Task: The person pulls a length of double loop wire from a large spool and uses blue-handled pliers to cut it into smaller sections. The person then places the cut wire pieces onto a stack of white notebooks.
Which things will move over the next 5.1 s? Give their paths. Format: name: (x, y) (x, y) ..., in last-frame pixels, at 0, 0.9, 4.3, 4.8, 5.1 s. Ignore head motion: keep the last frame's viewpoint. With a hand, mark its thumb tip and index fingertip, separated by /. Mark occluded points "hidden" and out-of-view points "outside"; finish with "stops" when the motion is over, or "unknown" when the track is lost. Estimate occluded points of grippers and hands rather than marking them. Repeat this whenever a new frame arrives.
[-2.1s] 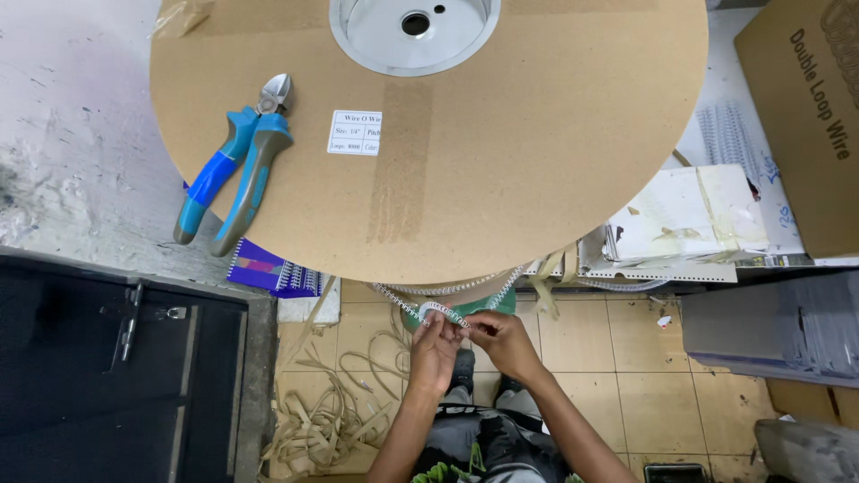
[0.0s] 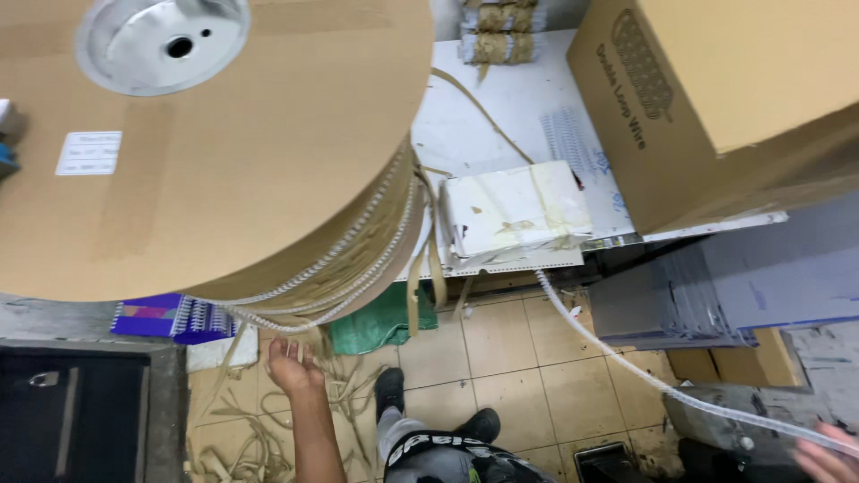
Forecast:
long strand of white double loop wire: (658, 382) (535, 390) hidden (550, 310) (611, 341)
left hand: (287, 345)/(288, 353) (446, 365)/(450, 395) (547, 282)/(518, 275) (542, 260)/(556, 264) (528, 272)/(539, 276)
right hand: (824, 417)/(789, 425) (624, 401)/(628, 414) unknown

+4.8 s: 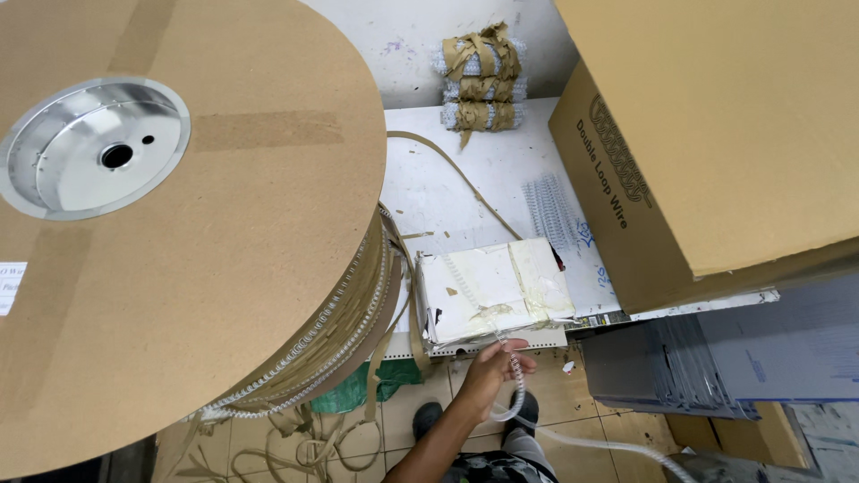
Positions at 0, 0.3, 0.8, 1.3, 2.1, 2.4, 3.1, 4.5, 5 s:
blue-handled cutting pliers: outside outside outside outside outside outside (276, 234) (551, 368) (508, 380)
long strand of white double loop wire: (521, 409) (582, 460) (518, 409) (497, 417) (411, 427) (405, 446) (424, 400) (496, 354) (468, 407)
left hand: (514, 352)/(530, 355) (497, 370)/(510, 372) (456, 419)/(458, 397) (449, 421)/(444, 433) (426, 460)/(444, 433) (421, 459)/(438, 463) (422, 437)/(438, 447) (466, 364)/(463, 385) (468, 367)/(469, 367)

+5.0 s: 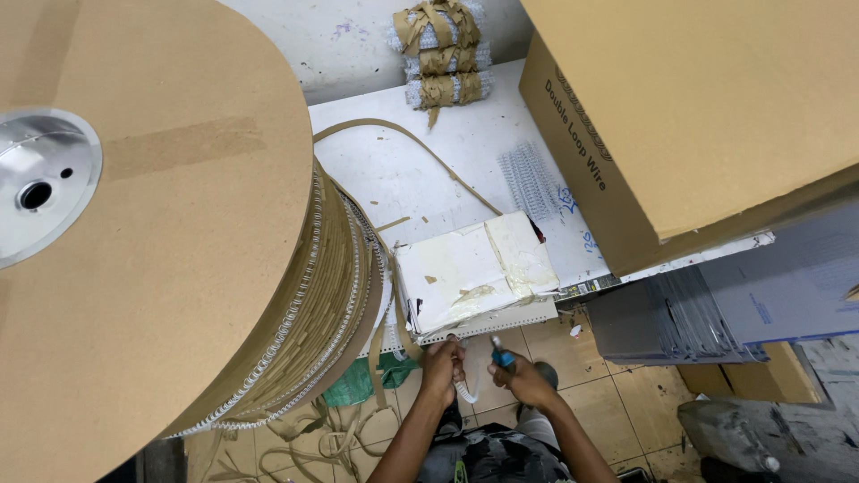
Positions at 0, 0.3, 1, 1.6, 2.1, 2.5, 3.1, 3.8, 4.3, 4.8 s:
blue-handled cutting pliers: (502, 357) (474, 354) (543, 337) (570, 336) (532, 361) (566, 334) (554, 333) (474, 351) (551, 333) (561, 336)
long strand of white double loop wire: (463, 389) (466, 391) (465, 382) (476, 406) (514, 395) (497, 353) (490, 332) (467, 398) (463, 387) (467, 399)
short white wire piece: hidden hidden (501, 330) (508, 338) (470, 269) stops
left hand: (459, 350)/(460, 349) (459, 348)/(460, 347) (468, 335)/(464, 343) (474, 356)/(476, 357) (505, 340)/(522, 387) (486, 389)/(484, 400) (456, 342)/(458, 357) (460, 347)/(462, 350) (468, 344)/(466, 341) (478, 358)/(481, 356)
right hand: (486, 372)/(491, 377) (468, 372)/(468, 366) (540, 313)/(534, 327) (551, 330)/(552, 334) (511, 386)/(524, 390) (544, 330)/(559, 334) (537, 326)/(543, 334) (467, 363)/(472, 363) (546, 314)/(541, 327) (545, 333)/(549, 334)

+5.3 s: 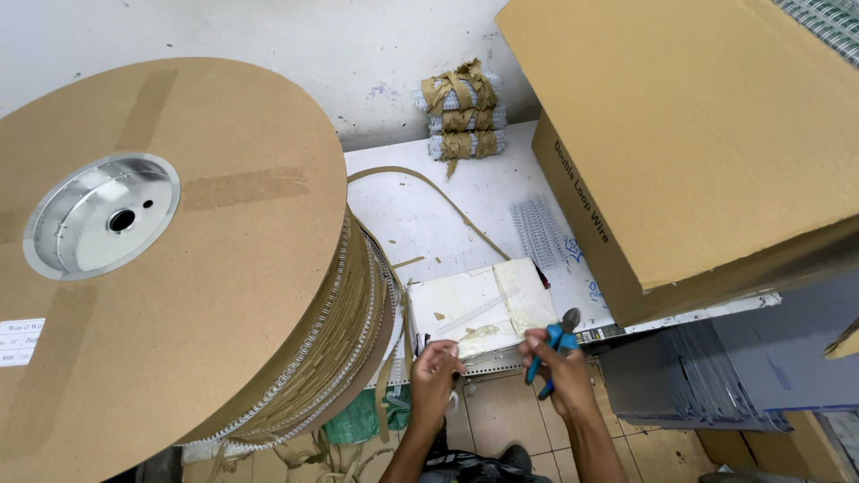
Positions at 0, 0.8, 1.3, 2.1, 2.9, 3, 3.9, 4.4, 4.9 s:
blue-handled cutting pliers: (554, 345) (557, 377) (557, 375) (481, 390) (549, 375) (549, 377) (507, 387) (553, 377) (555, 378)
long strand of white double loop wire: (454, 400) (485, 377) (492, 367) (465, 429) (474, 417) (474, 419) (479, 414) (489, 381) (489, 369)
short white wire piece: (486, 338) (477, 314) (477, 314) (477, 314) (477, 314) (477, 314) hidden hidden hidden
short white wire piece: hidden hidden hidden hidden (503, 368) (503, 368) (478, 310) stops
left hand: (455, 358)/(459, 354) (463, 398)/(458, 409) (454, 394)/(459, 402) (461, 385)/(464, 391) (469, 384)/(469, 380) (469, 377)/(470, 377) (486, 363)/(497, 411) (465, 413)/(456, 417) (457, 377)/(443, 399)
right hand: (532, 348)/(529, 344) (543, 368)/(550, 377) (544, 365)/(557, 372) (476, 409)/(482, 405) (541, 354)/(541, 367) (541, 359)/(541, 366) (485, 407)/(492, 411) (540, 368)/(554, 376) (542, 368)/(546, 385)

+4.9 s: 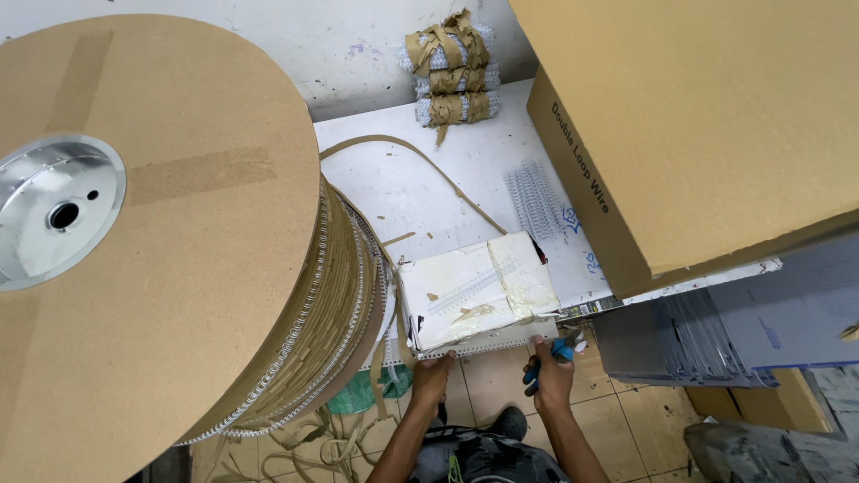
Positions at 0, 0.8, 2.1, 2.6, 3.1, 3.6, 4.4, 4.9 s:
blue-handled cutting pliers: (553, 354) (471, 379) (516, 348) (555, 354) (555, 354) (554, 353) (490, 375) (474, 372)
long strand of white double loop wire: (486, 347) (459, 408) (472, 402) (486, 366) (489, 348) (489, 348) (458, 412) (462, 413)
left hand: (453, 357)/(439, 380) (467, 358)/(470, 362) (476, 346)/(497, 365) (482, 401)/(471, 406) (457, 360)/(448, 382) (456, 355)/(455, 380) (456, 367)/(462, 369) (467, 354)/(471, 362)
right hand: (539, 345)/(544, 362) (454, 398)/(474, 408) (492, 373)/(489, 365) (540, 343)/(550, 350) (537, 343)/(552, 351) (535, 343)/(549, 351) (476, 394)/(485, 395) (466, 390)/(476, 399)

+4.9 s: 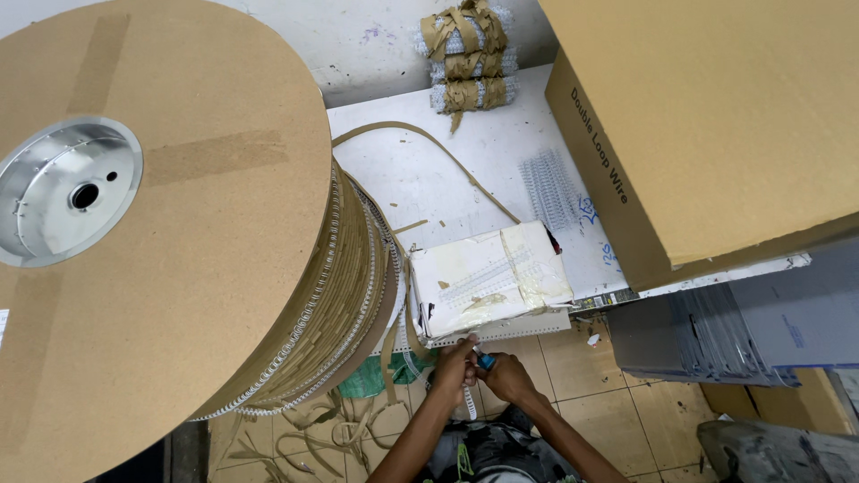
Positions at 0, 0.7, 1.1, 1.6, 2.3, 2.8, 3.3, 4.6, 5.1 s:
blue-handled cutting pliers: (483, 360) (563, 343) (575, 336) (545, 288) (571, 343) (567, 344) (568, 342) (542, 354) (569, 347)
long strand of white double loop wire: (470, 400) (479, 388) (459, 396) (474, 375) (498, 349) (502, 338) (502, 338) (475, 398) (472, 402)
short white wire piece: hidden (512, 336) (515, 336) (482, 284) (486, 276) stops
left hand: (477, 342)/(480, 350) (476, 343)/(477, 341) (472, 354)/(480, 352) (454, 317)/(457, 301) (473, 386)/(467, 377) (461, 357)/(465, 370) (463, 346)/(445, 369) (476, 346)/(480, 353) (478, 357)/(486, 356)
right hand: (475, 378)/(485, 386) (555, 323)/(555, 337) (556, 328)/(558, 333) (529, 285)/(523, 281) (551, 335)/(561, 343) (552, 334)/(564, 341) (549, 336)/(563, 340) (527, 349)/(526, 367) (553, 338)/(558, 348)

